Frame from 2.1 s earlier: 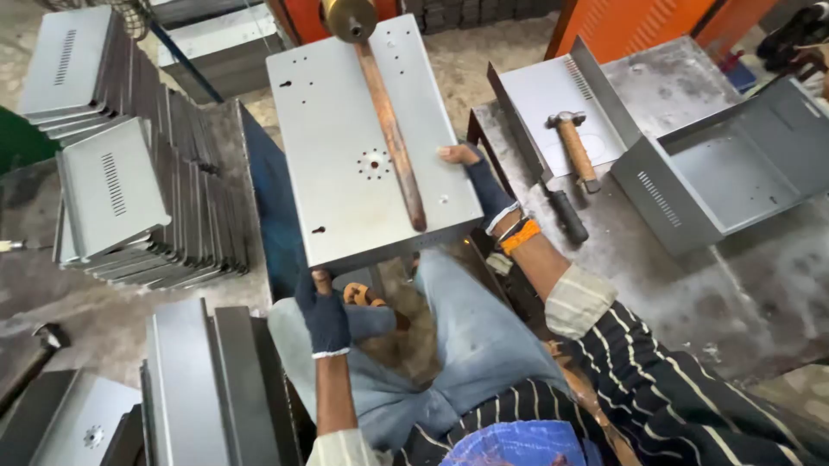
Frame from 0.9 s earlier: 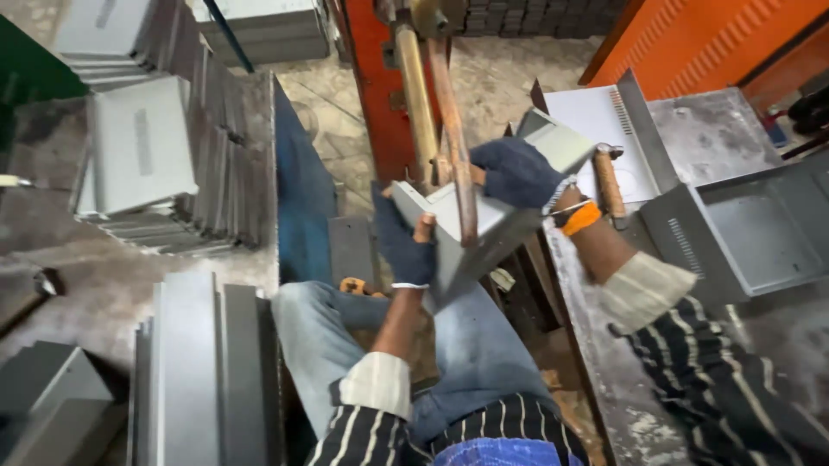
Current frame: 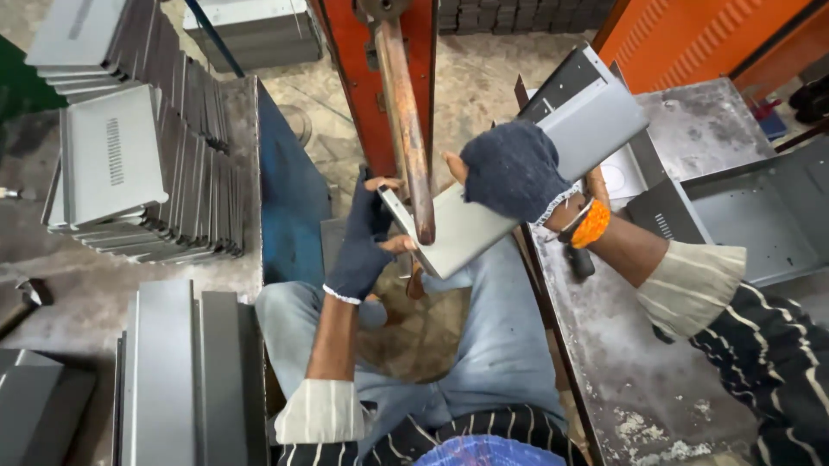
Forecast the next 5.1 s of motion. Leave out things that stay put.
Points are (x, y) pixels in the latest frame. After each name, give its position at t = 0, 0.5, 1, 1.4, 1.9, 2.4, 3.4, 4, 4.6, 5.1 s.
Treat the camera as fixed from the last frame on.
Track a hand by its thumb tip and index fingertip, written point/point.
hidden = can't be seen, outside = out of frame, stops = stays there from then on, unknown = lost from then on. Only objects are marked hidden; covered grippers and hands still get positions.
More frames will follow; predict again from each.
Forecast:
gray sheet-metal enclosure: (525, 168) (528, 172) (529, 175) (533, 181) (516, 156) (520, 186) (456, 293) (295, 197) (303, 203) (305, 203)
left hand: (420, 246)/(396, 184) (422, 243)/(399, 186) (426, 242)/(400, 190) (425, 250)/(401, 195) (413, 210)/(386, 167) (359, 227)/(393, 189) (344, 251)/(356, 275) (375, 176)/(358, 189) (377, 185)/(360, 193) (380, 182)/(363, 195)
right hand: (447, 159)/(476, 180) (453, 159)/(485, 182) (460, 164)/(492, 178) (475, 195)/(496, 193) (446, 132)/(475, 151) (449, 172)/(479, 188) (549, 226)/(508, 228) (429, 249)/(439, 185) stops

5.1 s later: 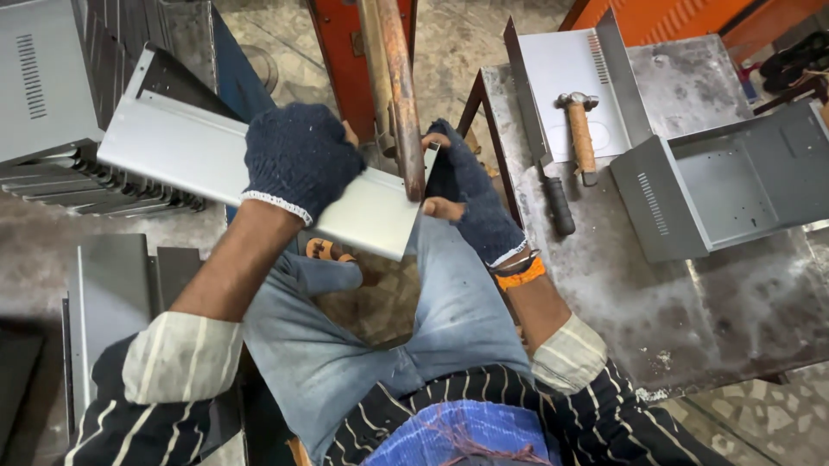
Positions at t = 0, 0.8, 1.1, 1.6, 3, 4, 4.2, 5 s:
gray sheet-metal enclosure: (263, 158) (260, 165) (257, 157) (263, 161) (285, 163) outside (798, 158) (793, 191)
flat file with black handle: (548, 172) (548, 172) (548, 172) (548, 172) (548, 172) (548, 172) (548, 172) (565, 148)
left hand: (352, 135)/(332, 150) (351, 146)/(336, 149) (350, 142)/(336, 149) (359, 149)/(346, 152) (373, 127)/(354, 136) (785, 370)/outside (681, 313)/(712, 294) (381, 220)/(381, 209)
right hand: (411, 207)/(423, 146) (408, 204)/(422, 140) (405, 204)/(421, 142) (418, 207)/(426, 147) (473, 172)/(453, 138) outside outside (569, 196)/(570, 190)

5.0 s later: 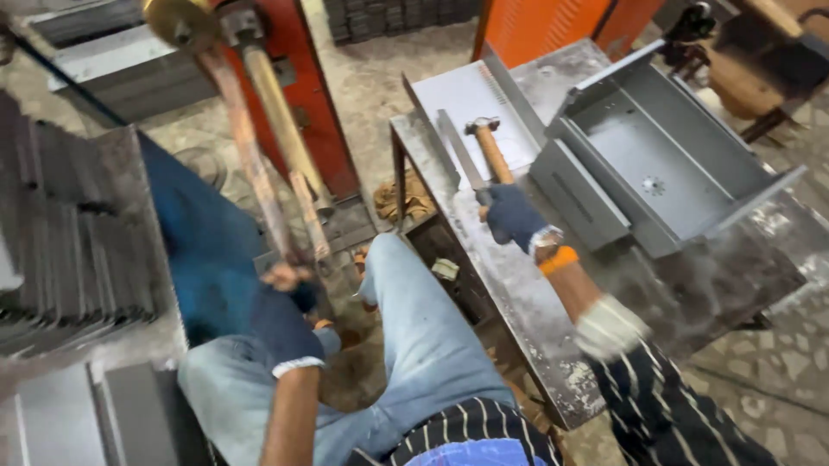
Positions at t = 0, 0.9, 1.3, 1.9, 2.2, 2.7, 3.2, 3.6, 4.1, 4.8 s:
gray folded chassis panel with holes: (58, 421) (58, 421) (58, 421) (58, 421) (58, 421) (58, 421) (58, 421) (58, 421) outside outside
flat file with black handle: (473, 175) (364, 334) (353, 320) (332, 271) (362, 276) (331, 330) (485, 176) (449, 196) (295, 334) (295, 334)
left hand: (304, 284)/(303, 274) (296, 219)/(321, 207) (294, 199)/(316, 189) (251, 156)/(276, 148) (235, 210)/(256, 217) (252, 324)/(256, 312) (427, 281)/(430, 276) (312, 307)/(306, 297) outside outside
right hand: (481, 217)/(482, 211) (376, 374)/(367, 397) (368, 355)/(357, 383) (341, 295)/(339, 321) (429, 312)/(410, 265) (409, 333)/(383, 313) (501, 211)/(509, 198) (449, 215)/(447, 207) (152, 460)/(146, 441) outside

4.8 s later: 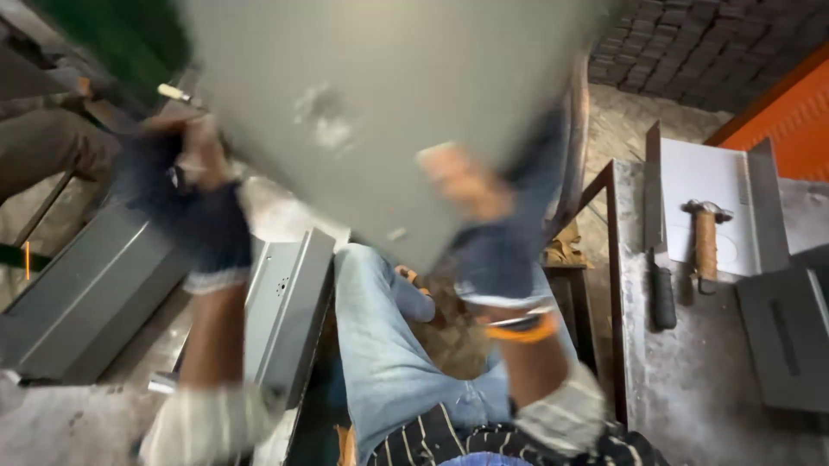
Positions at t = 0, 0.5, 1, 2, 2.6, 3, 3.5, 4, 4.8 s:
gray folded chassis panel with holes: (382, 110) (793, 169) (619, 214) (608, 206) (659, 145) (653, 137) (654, 151) (651, 175) (649, 161)
gray vented end panel: (299, 90) (297, 95) (379, 206) (471, 244) (508, 192) (509, 187) (510, 195) (570, 278) (581, 271)
left hand: (204, 121)/(197, 119) (335, 113)/(324, 103) (406, 218)/(437, 230) (472, 247)/(485, 243) (541, 263)/(502, 178) (542, 253)/(502, 176) (545, 265)/(503, 187) (513, 217)/(523, 197) (522, 218)/(510, 177)
right hand: (423, 177)/(497, 85) (773, 253)/(755, 222) (604, 297)/(596, 277) (599, 292)/(592, 274) (634, 215)/(618, 206) (629, 202)/(610, 190) (638, 213)/(610, 200) (690, 221)/(681, 217) (699, 210)/(694, 187)

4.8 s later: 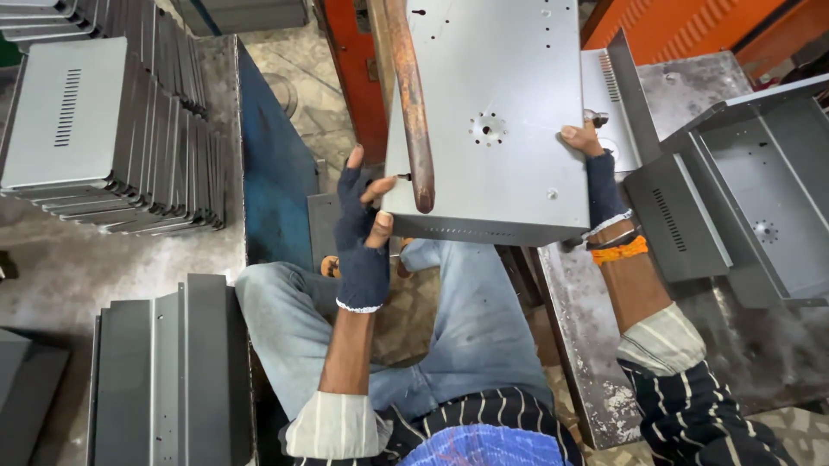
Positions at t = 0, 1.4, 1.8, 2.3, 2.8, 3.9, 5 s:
gray folded chassis panel with holes: (487, 119) (477, 131) (484, 123) (472, 106) (476, 90) (415, 118) (463, 135)
gray vented end panel: (477, 232) (468, 243) (476, 232) (475, 224) (504, 200) (426, 239) (440, 238)
left hand: (388, 210)/(366, 162) (372, 215)/(378, 178) (386, 212)/(391, 180) (379, 222)/(383, 189) (423, 213)/(400, 177) (328, 248)/(341, 231) (378, 215)/(340, 203)
right hand: (568, 133)/(560, 107) (560, 144)/(555, 114) (567, 125)/(532, 123) (557, 117)/(550, 113) (559, 76)/(518, 80) (499, 128)/(474, 121) (516, 150)/(490, 148)

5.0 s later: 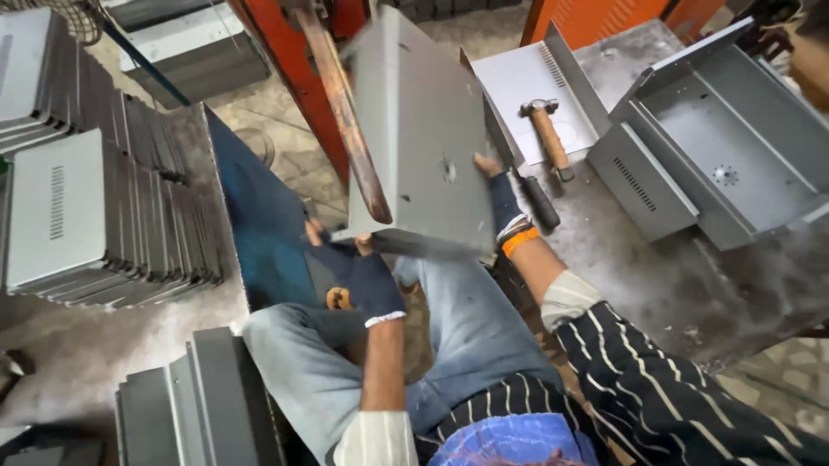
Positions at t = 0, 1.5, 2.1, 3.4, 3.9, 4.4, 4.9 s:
gray folded chassis panel with holes: (425, 149) (416, 238) (411, 237) (485, 173) (497, 155) (497, 156) (478, 135)
gray vented end panel: (417, 246) (393, 318) (388, 316) (385, 237) (397, 226) (396, 231) (374, 208)
ball-peen hammer with wooden handle: (548, 136) (485, 317) (501, 256) hidden hidden hidden hidden
left hand: (354, 231)/(319, 225) (365, 257)/(348, 263) (366, 261)/(347, 262) (401, 235)/(373, 182) (406, 229)/(376, 175) (402, 232)/(375, 183) (382, 199)/(357, 156)
right hand: (478, 156)/(456, 158) (479, 299)/(487, 273) (473, 259)/(486, 234) (433, 152)/(460, 171) (440, 144)/(473, 158) (438, 156)/(461, 155) (415, 124)/(446, 135)

